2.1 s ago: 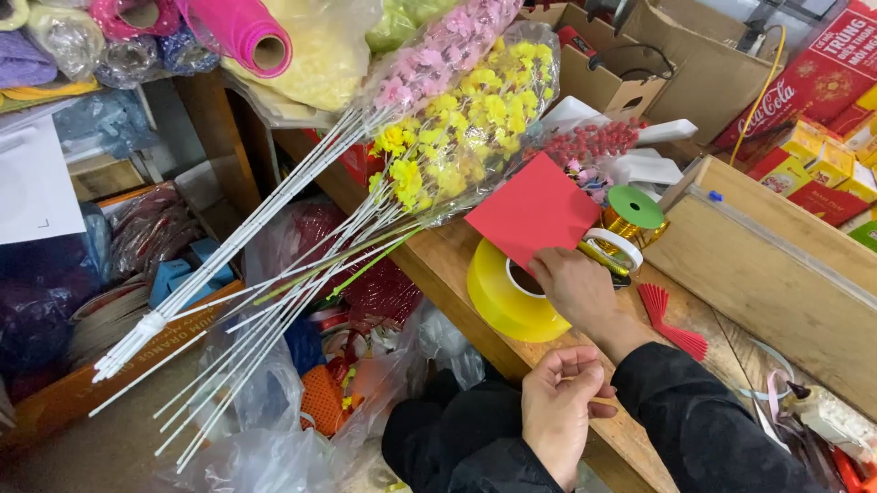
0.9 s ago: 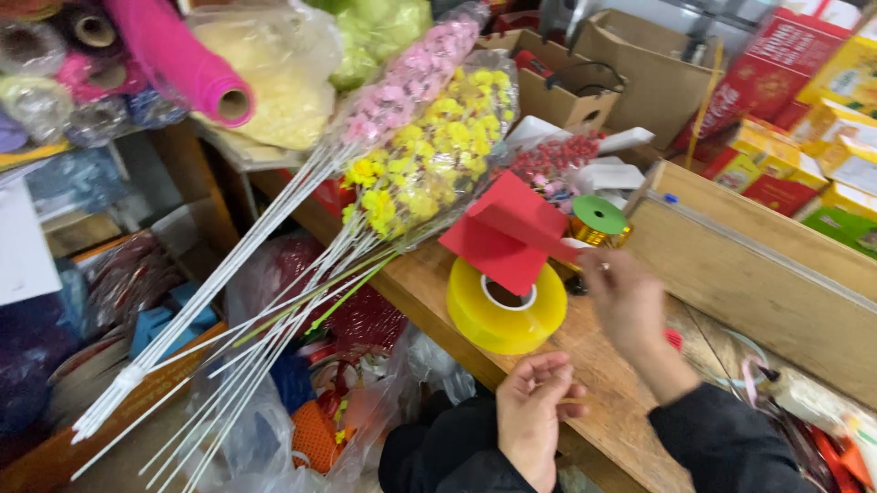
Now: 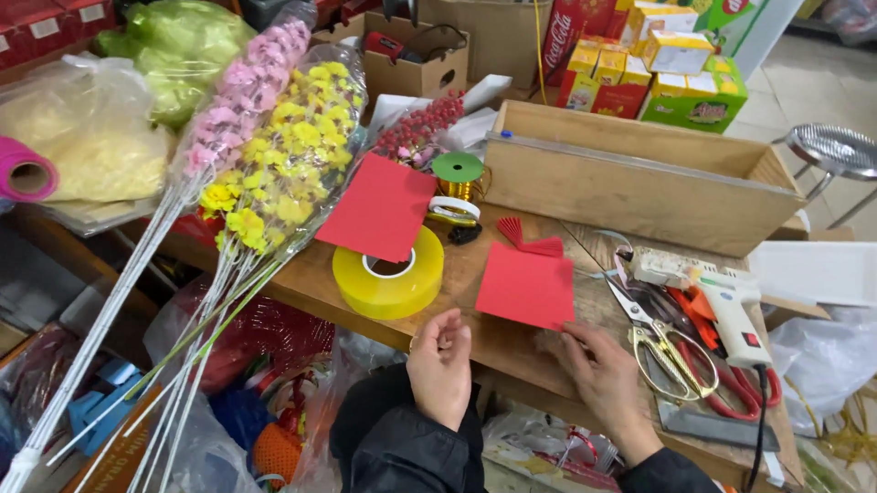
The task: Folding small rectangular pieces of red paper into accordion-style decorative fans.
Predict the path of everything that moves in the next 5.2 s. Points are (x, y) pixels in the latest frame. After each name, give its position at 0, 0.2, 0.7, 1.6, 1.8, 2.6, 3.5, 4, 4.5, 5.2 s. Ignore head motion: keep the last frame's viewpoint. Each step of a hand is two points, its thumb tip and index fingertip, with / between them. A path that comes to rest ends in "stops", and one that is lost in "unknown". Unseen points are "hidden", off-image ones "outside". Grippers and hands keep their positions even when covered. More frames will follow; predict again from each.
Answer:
red paper sheet: (526, 286) (525, 305) (532, 311) (532, 308) (533, 309) (530, 307) (534, 310) stops
left hand: (463, 330)/(458, 314) (506, 353)/(500, 326) (523, 361)/(519, 376) (524, 354)/(526, 351) (525, 355)/(520, 338) (581, 414)/(529, 364) (587, 416)/(533, 366) (589, 414)/(534, 367) (613, 420)/(563, 368) (542, 407)/(489, 350)
right hand: (566, 342)/(563, 328) (565, 363)/(562, 354) (575, 373)/(569, 364) (525, 397)/(538, 356) (528, 396)/(540, 356) (540, 413)/(537, 361) (541, 413)/(538, 361) (543, 411)/(542, 362) (583, 431)/(586, 371) (602, 425)/(585, 376)

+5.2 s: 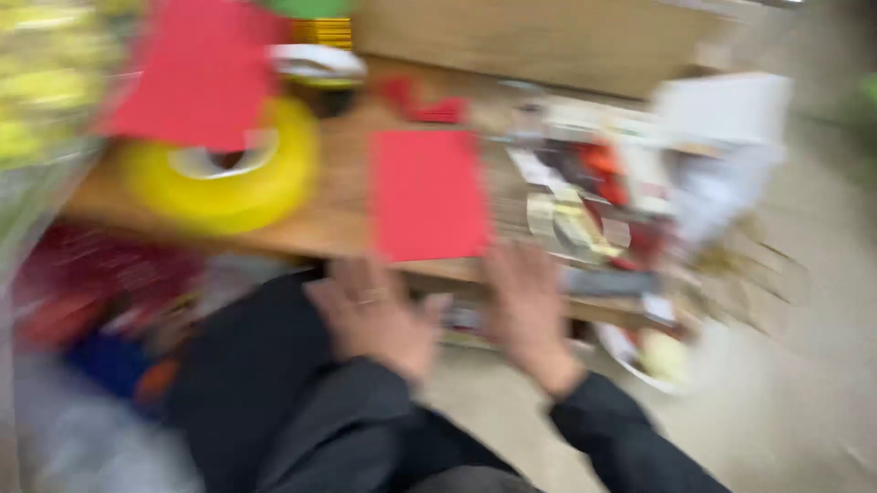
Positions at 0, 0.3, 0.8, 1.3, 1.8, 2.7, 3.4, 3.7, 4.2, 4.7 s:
red paper sheet: (429, 194) (429, 194) (429, 194) (429, 194) (429, 194) (451, 187) (433, 182) (432, 205) (422, 179) (424, 180)
left hand: (439, 297)/(371, 247) (430, 305)/(375, 256) (400, 325)/(368, 259) (405, 314)/(364, 251) (409, 324)/(369, 261) (403, 262)/(356, 209) (398, 257)/(357, 217) (393, 250)/(346, 214) (430, 235)/(430, 224) (428, 226)/(430, 226)
right hand: (504, 301)/(484, 255) (493, 317)/(482, 238) (509, 315)/(481, 247) outside (655, 351)/(652, 344) (467, 180)/(471, 168) (497, 229)/(502, 218) (485, 236)/(494, 227) (477, 225)/(491, 214) (461, 231)/(462, 224)

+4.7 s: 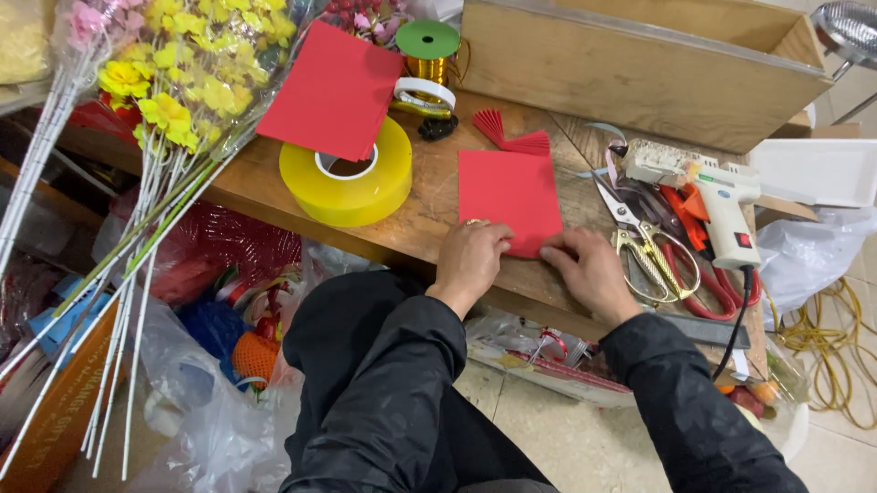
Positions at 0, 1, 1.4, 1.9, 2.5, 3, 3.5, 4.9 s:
red paper sheet: (508, 201) (508, 199) (509, 199) (509, 201) (510, 199) (510, 202) (511, 200) (532, 179)
left hand: (508, 243)/(510, 243) (527, 290)/(515, 245) (529, 295)/(514, 247) (531, 295)/(514, 249) (528, 293)/(514, 247) (530, 292)/(511, 247) (574, 289)/(525, 250) (488, 280)/(458, 238)
right hand: (541, 251)/(542, 245) (532, 278)/(529, 247) (531, 281)/(528, 250) (563, 269)/(561, 241) (524, 275)/(522, 250) (564, 275)/(562, 251) (565, 280)/(564, 253) (560, 251)/(548, 229)

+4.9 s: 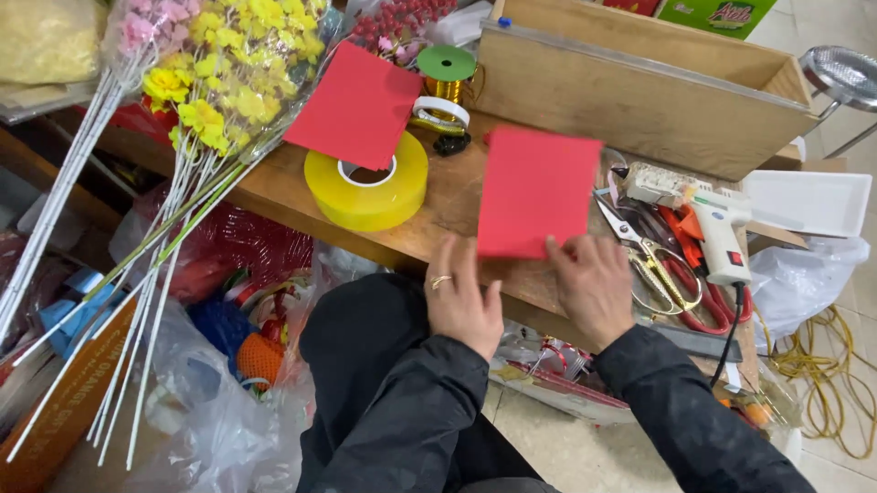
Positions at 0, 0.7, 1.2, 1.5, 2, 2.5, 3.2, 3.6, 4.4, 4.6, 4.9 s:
red paper sheet: (537, 193) (516, 221) (508, 229) (511, 223) (520, 217) stops
left hand: (495, 282)/(469, 240) (508, 270)/(514, 261) (514, 274)/(507, 267) (513, 262)/(501, 268) (511, 254)/(500, 261) (513, 257)/(497, 264) (485, 249)/(479, 242) (488, 253)/(478, 245) (527, 296)/(522, 258) stops
right hand: (563, 259)/(552, 237) (555, 271)/(550, 264) (545, 267)/(545, 260) (545, 263)/(544, 255) (543, 257)/(543, 248) (547, 260)/(547, 253) (526, 280)/(522, 262) (526, 279)/(522, 263) (570, 275)/(565, 258) (563, 270)/(558, 261) (568, 275)/(557, 264)

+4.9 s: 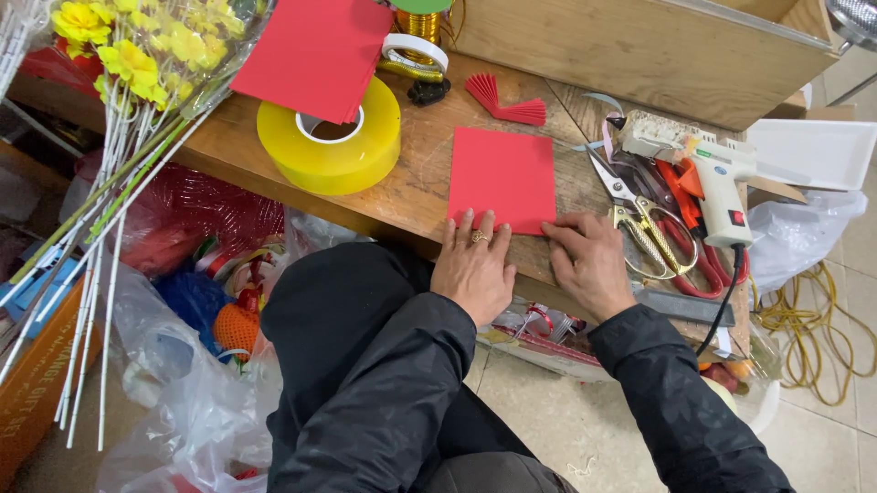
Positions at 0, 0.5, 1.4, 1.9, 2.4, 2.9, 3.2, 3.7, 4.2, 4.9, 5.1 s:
red paper sheet: (502, 179) (500, 179) (501, 184) (512, 194) (543, 209) (496, 204) (496, 201) (496, 190) stops
left hand: (512, 268)/(506, 225) (502, 271)/(506, 226) (520, 265)/(469, 220) (496, 273)/(465, 239) (481, 269)/(478, 245) (499, 269)/(495, 240) (498, 242)/(489, 251) (488, 231)/(491, 227) (486, 242)/(486, 231) stops
right hand: (556, 242)/(544, 229) (512, 256)/(511, 224) (556, 264)/(556, 233) (559, 295)/(563, 268) (542, 268)/(541, 255) (548, 263)/(541, 246) (538, 254)/(533, 244) (530, 240)/(526, 228) (532, 234)/(526, 224) (527, 243)/(515, 233) (516, 253)/(505, 234)

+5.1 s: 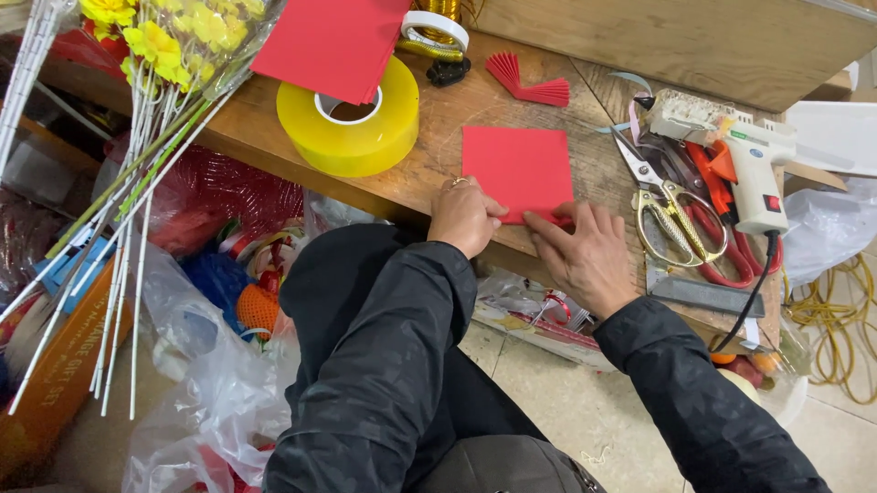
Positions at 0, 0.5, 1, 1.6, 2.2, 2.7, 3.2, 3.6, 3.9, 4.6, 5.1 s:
red paper sheet: (517, 174) (517, 176) (518, 181) (516, 180) (526, 218) (548, 137) (516, 184) stops
left hand: (505, 224)/(504, 212) (500, 238)/(514, 217) (518, 264)/(522, 218) (516, 257)/(473, 211) (518, 276)/(504, 263) (490, 246)/(475, 205) (518, 229)/(515, 230) (508, 217)/(510, 209) (509, 220)/(509, 212) (514, 221)/(508, 218) (514, 225)/(500, 223)
right hand: (538, 238)/(527, 220) (528, 241)/(524, 224) (574, 242)/(570, 221) (575, 246)/(573, 225) (538, 281)/(525, 289) (597, 198)/(588, 179) (554, 237)/(544, 228) (547, 218)/(547, 208) (549, 217)/(548, 206) (546, 224)/(542, 209) (513, 247)/(515, 217)

